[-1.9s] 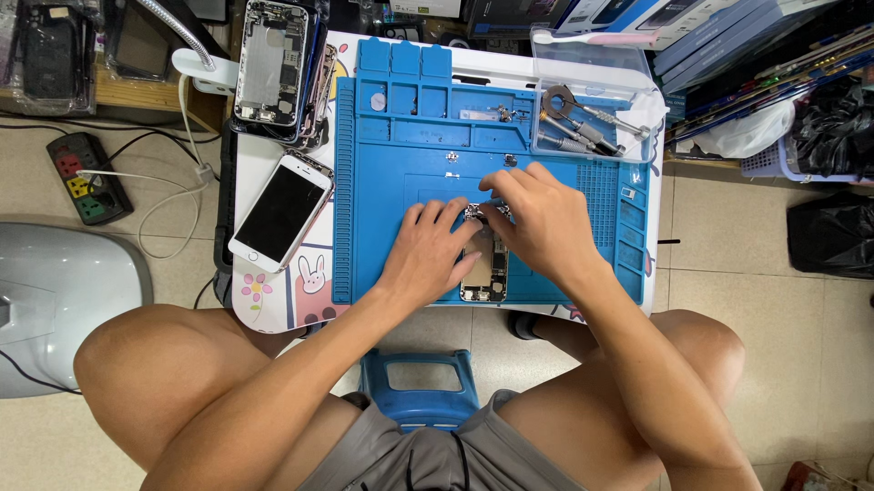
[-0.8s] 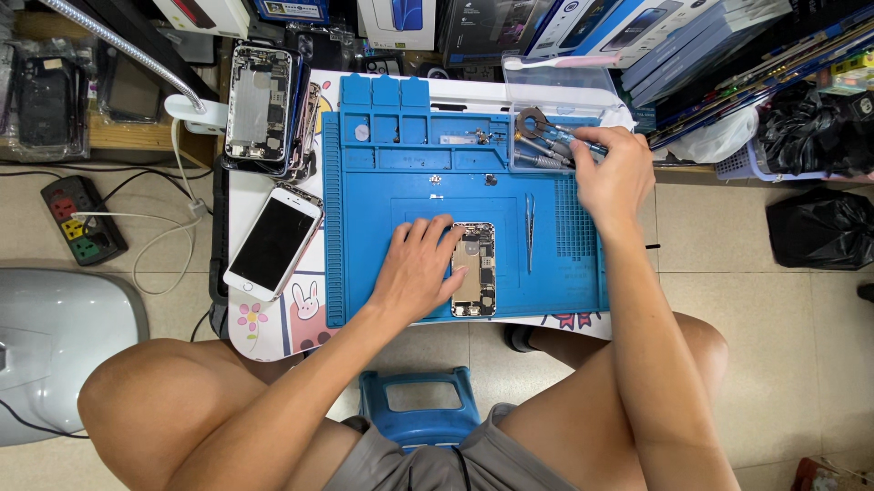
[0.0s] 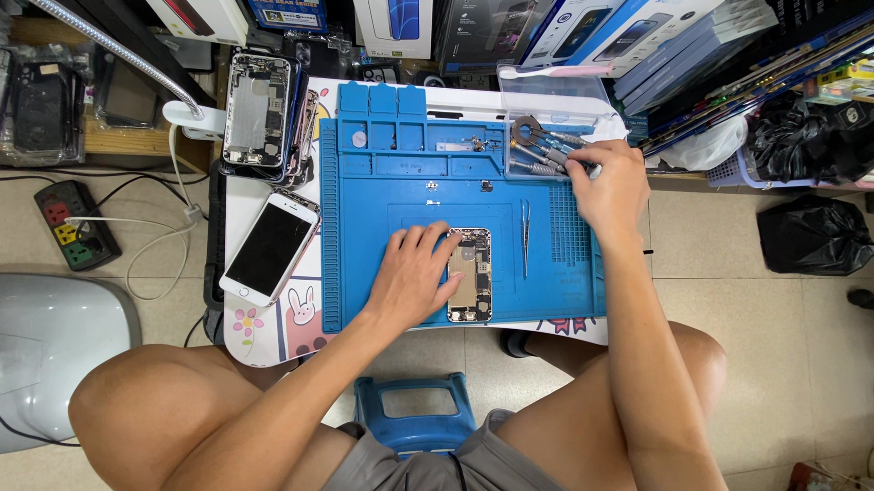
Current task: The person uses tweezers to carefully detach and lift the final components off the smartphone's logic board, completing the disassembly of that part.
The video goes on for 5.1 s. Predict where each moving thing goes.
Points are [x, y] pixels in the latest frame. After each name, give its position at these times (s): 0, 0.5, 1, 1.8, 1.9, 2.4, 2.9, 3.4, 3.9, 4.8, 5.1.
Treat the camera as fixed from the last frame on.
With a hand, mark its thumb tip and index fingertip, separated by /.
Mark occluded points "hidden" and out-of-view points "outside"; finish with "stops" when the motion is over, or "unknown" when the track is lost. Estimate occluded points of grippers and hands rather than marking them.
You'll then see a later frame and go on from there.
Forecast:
grey precision screwdriver: [541, 169] [541, 169] [557, 169] [501, 209] [494, 213] [486, 216] [488, 216] [486, 215] [486, 217] [479, 218] [474, 217]
right hand: [572, 164]/[572, 156] [567, 166]/[575, 162] [570, 165]/[569, 161] [492, 206]/[489, 204] [482, 216]/[479, 212] [475, 220]/[472, 215] [477, 219]/[475, 213] [475, 220]/[473, 214] [475, 219]/[471, 213] [469, 218]/[473, 195] [460, 210]/[469, 209]

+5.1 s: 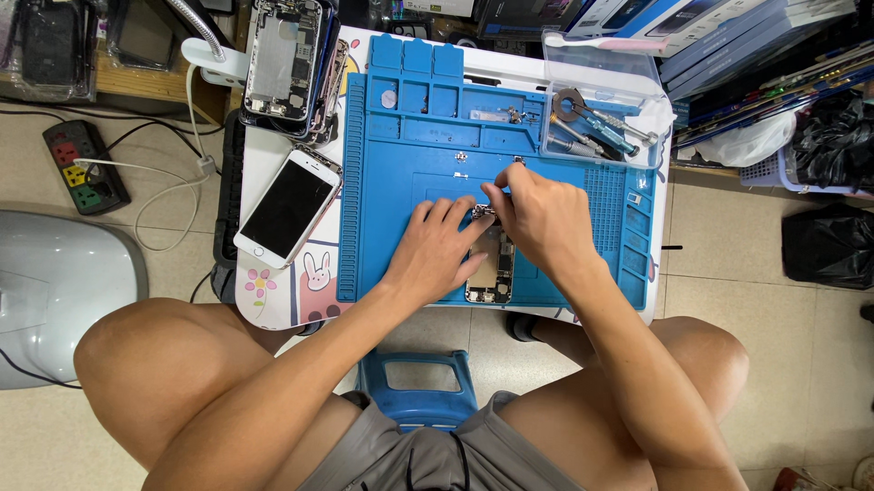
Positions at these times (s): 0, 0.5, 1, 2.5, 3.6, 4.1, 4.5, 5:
grey precision screwdriver: [508, 194] [507, 204] [498, 204] [512, 204] [595, 166] [584, 168] [535, 190] [609, 138]
right hand: [493, 185]/[503, 185] [496, 201]/[502, 185] [501, 191]/[500, 188] [502, 213]/[505, 185] [576, 155]/[604, 139] [572, 156]/[568, 161] [521, 181]/[525, 185] [601, 142]/[612, 127]

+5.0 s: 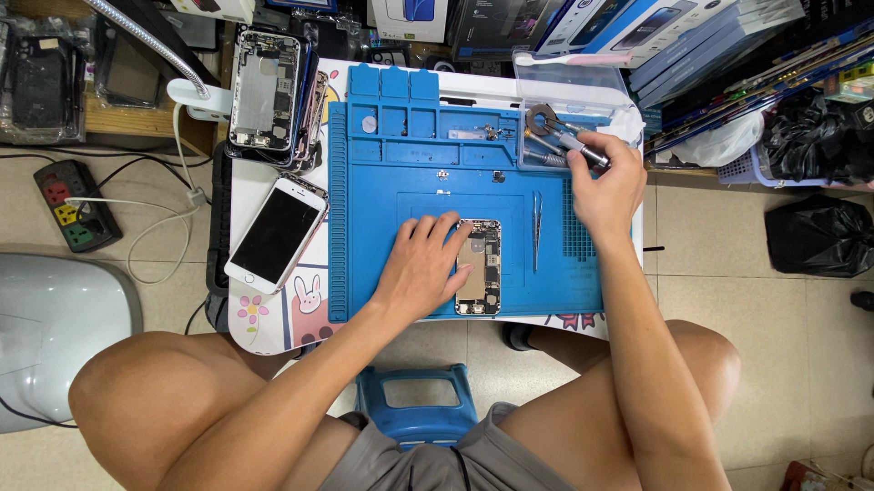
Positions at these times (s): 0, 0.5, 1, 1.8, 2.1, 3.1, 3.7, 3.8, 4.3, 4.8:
metal tweezers: [537, 228] [537, 228] [538, 227] [546, 221] [547, 233] [512, 230] stops
right hand: [574, 153]/[583, 138] [577, 158]/[570, 150] [531, 222]/[528, 221] [521, 222]/[523, 223] [518, 223]/[519, 228] [490, 219]/[491, 226] stops

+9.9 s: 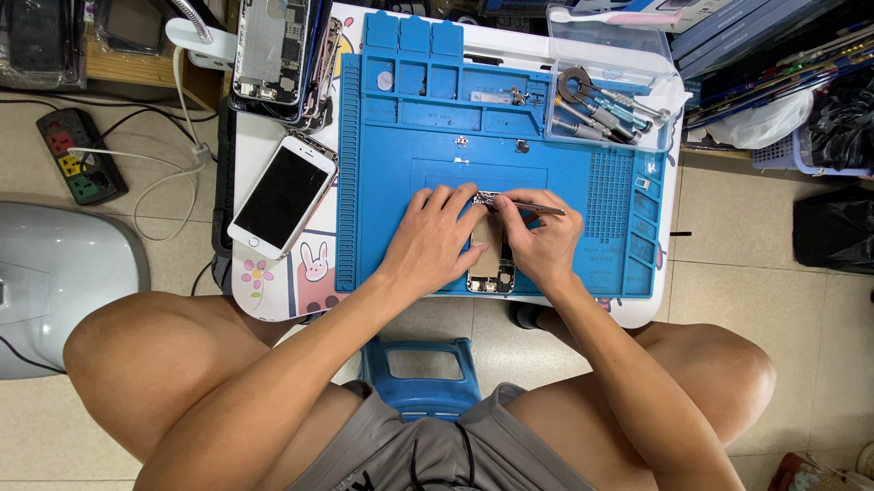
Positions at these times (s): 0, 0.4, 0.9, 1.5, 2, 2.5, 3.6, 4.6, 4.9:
metal tweezers: [527, 206] [538, 173] [515, 155] [516, 156] [515, 156] [513, 156] [582, 216] stops
right hand: [499, 193]/[501, 200] [512, 160]/[506, 166] [496, 141]/[492, 142] [495, 142]/[493, 141] [493, 143]/[491, 142] [492, 143]/[490, 142] [586, 218]/[574, 202] [637, 123]/[636, 113] [642, 119]/[648, 114]

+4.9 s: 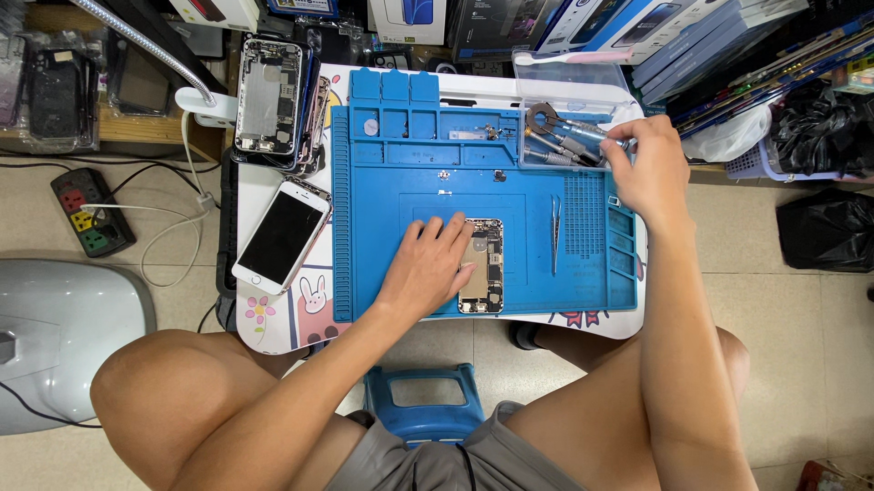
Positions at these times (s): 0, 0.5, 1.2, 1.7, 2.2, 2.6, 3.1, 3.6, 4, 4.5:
blue-handled precision screwdriver: [594, 134] [544, 206] [509, 204] [502, 204] [493, 213] stops
right hand: [606, 145]/[611, 141] [539, 201]/[549, 199] [495, 199]/[495, 202] [489, 200]/[487, 205] [474, 210]/[474, 204] [479, 195]/[492, 198] [484, 204]/[472, 191] [482, 195]/[479, 191] [483, 201]/[475, 190] [482, 203]/[477, 192]

